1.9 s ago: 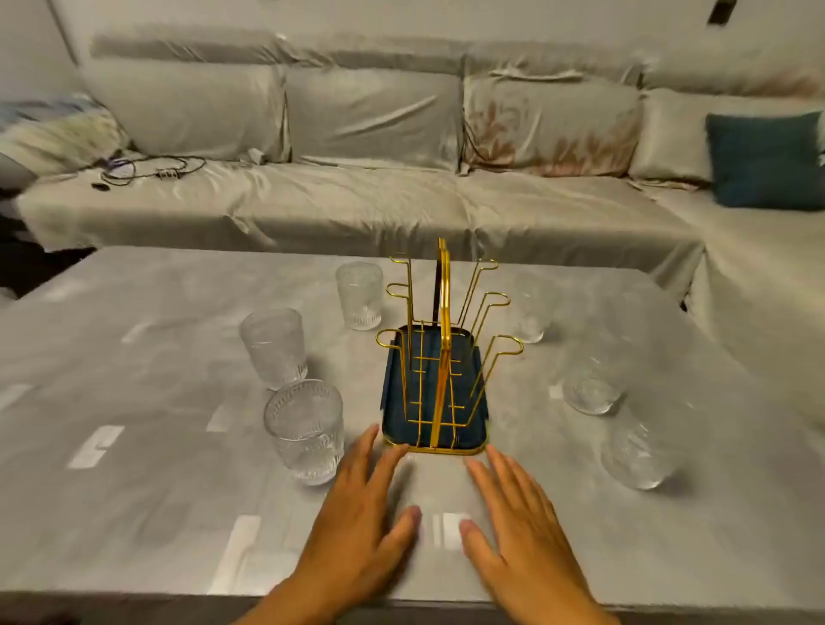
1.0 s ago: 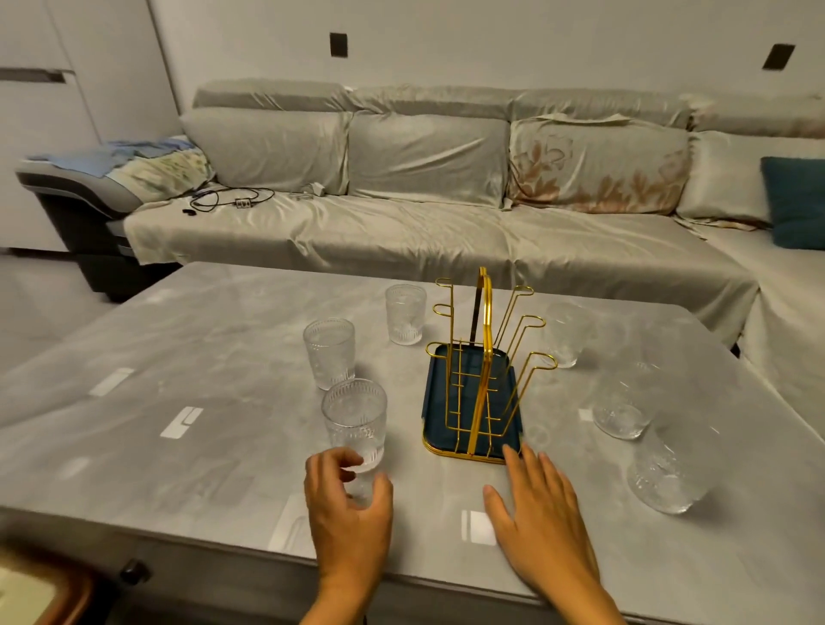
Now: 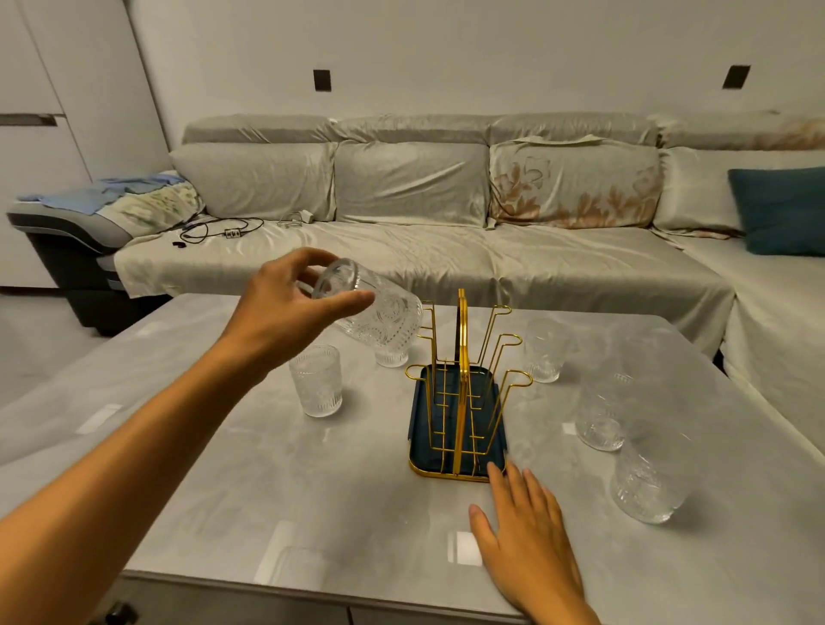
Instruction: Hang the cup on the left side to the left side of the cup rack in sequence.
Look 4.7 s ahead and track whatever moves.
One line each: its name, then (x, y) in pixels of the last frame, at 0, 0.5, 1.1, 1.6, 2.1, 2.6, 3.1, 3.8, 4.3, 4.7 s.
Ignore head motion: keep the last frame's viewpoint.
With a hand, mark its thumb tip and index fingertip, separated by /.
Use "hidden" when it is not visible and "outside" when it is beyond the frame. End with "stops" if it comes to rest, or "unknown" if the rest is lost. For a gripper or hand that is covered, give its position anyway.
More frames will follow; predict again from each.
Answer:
clear ribbed glass cup: (370, 305) (405, 368) (410, 395) stops
clear ribbed glass cup: (317, 380) (317, 380) (317, 380) (317, 380) (319, 373) (369, 280) (416, 321) (420, 346) stops
clear ribbed glass cup: (392, 352) (392, 352) (392, 352) (392, 352) (392, 352) (392, 352) (392, 352) (392, 352) (392, 352) (390, 326)
left hand: (377, 296)/(347, 259) (423, 356)/(395, 309) (434, 386)/(411, 338) (319, 356)/(321, 348) (341, 401)/(307, 373) (387, 274)/(363, 240) (432, 330)/(415, 291) (435, 346)/(416, 316) (406, 361)/(374, 337) (395, 351)/(376, 342)
right hand: (473, 498)/(495, 451) (472, 500)/(496, 451) (471, 502)/(496, 452) (470, 497)/(497, 449) (463, 496)/(490, 447) (463, 497)/(489, 449) (461, 500)/(489, 449) (462, 497)/(488, 446) (468, 488)/(490, 462) (471, 485)/(492, 480)

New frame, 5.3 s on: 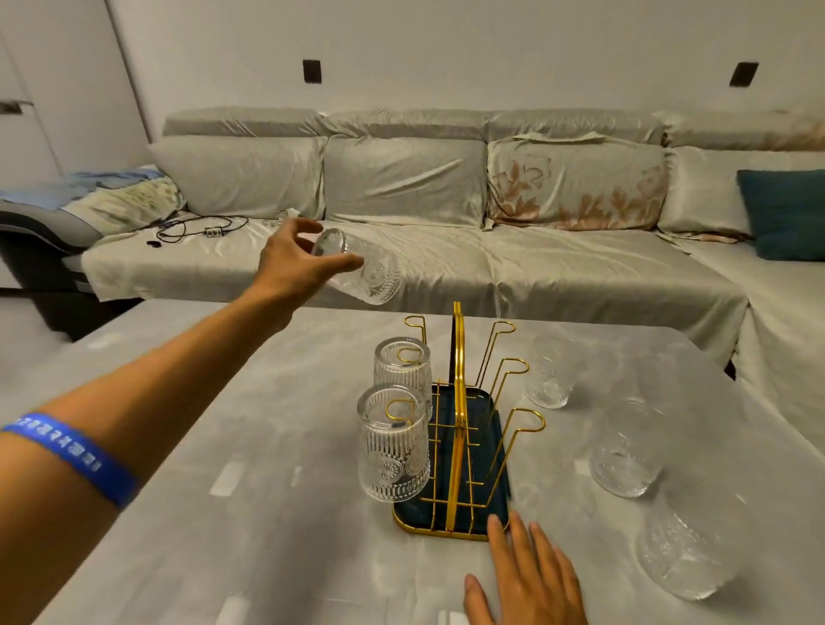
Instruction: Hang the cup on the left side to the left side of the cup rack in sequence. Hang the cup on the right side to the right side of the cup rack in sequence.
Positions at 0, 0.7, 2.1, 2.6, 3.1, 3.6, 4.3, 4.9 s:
clear ribbed glass cup: (357, 267) (411, 320) (407, 331) stops
clear ribbed glass cup: (693, 539) (693, 539) (693, 539) (664, 525) (590, 389) (526, 442) (529, 450) (529, 450)
clear ribbed glass cup: (632, 448) (632, 448) (632, 448) (632, 448) (632, 448) (632, 448) (632, 448) (618, 404)
left hand: (365, 260)/(329, 234) (430, 323)/(405, 287) (415, 593)/(391, 504) (413, 593)/(380, 505) stops
right hand: (473, 546)/(497, 573) (476, 544)/(492, 581) (693, 604)/(769, 600) (638, 565)/(700, 515) (592, 358)/(628, 325) (504, 414)/(530, 370) (639, 462)/(711, 444) (611, 407)/(651, 366)

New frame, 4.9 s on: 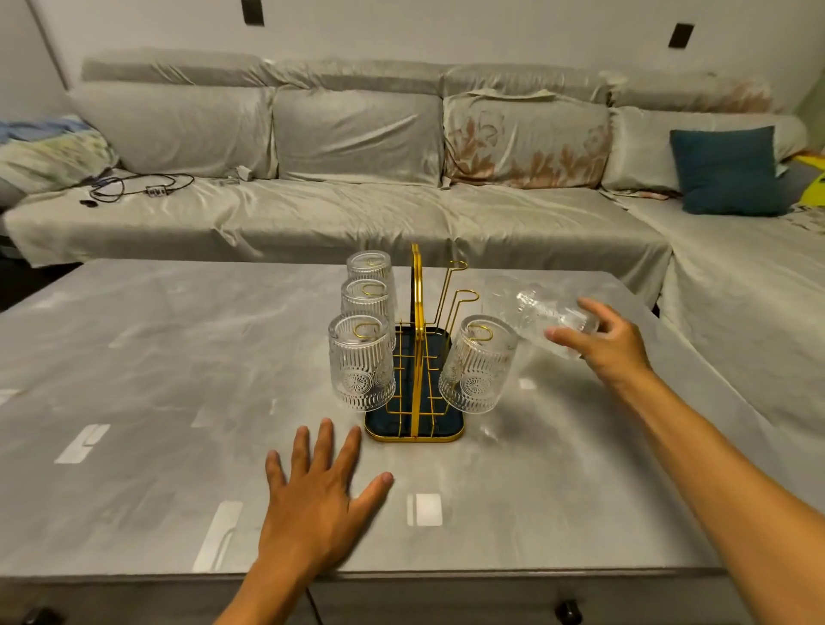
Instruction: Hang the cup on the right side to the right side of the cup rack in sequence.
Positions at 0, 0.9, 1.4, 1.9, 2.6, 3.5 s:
clear ribbed glass cup: (552, 322) (468, 305) (463, 314) (466, 315) stops
clear ribbed glass cup: (500, 303) hidden hidden hidden (512, 307) (496, 214)
right hand: (545, 323)/(578, 291) (454, 306)/(466, 267) (452, 318)/(463, 279) (453, 297)/(466, 279) (482, 324)/(514, 297) (484, 178)/(515, 174)

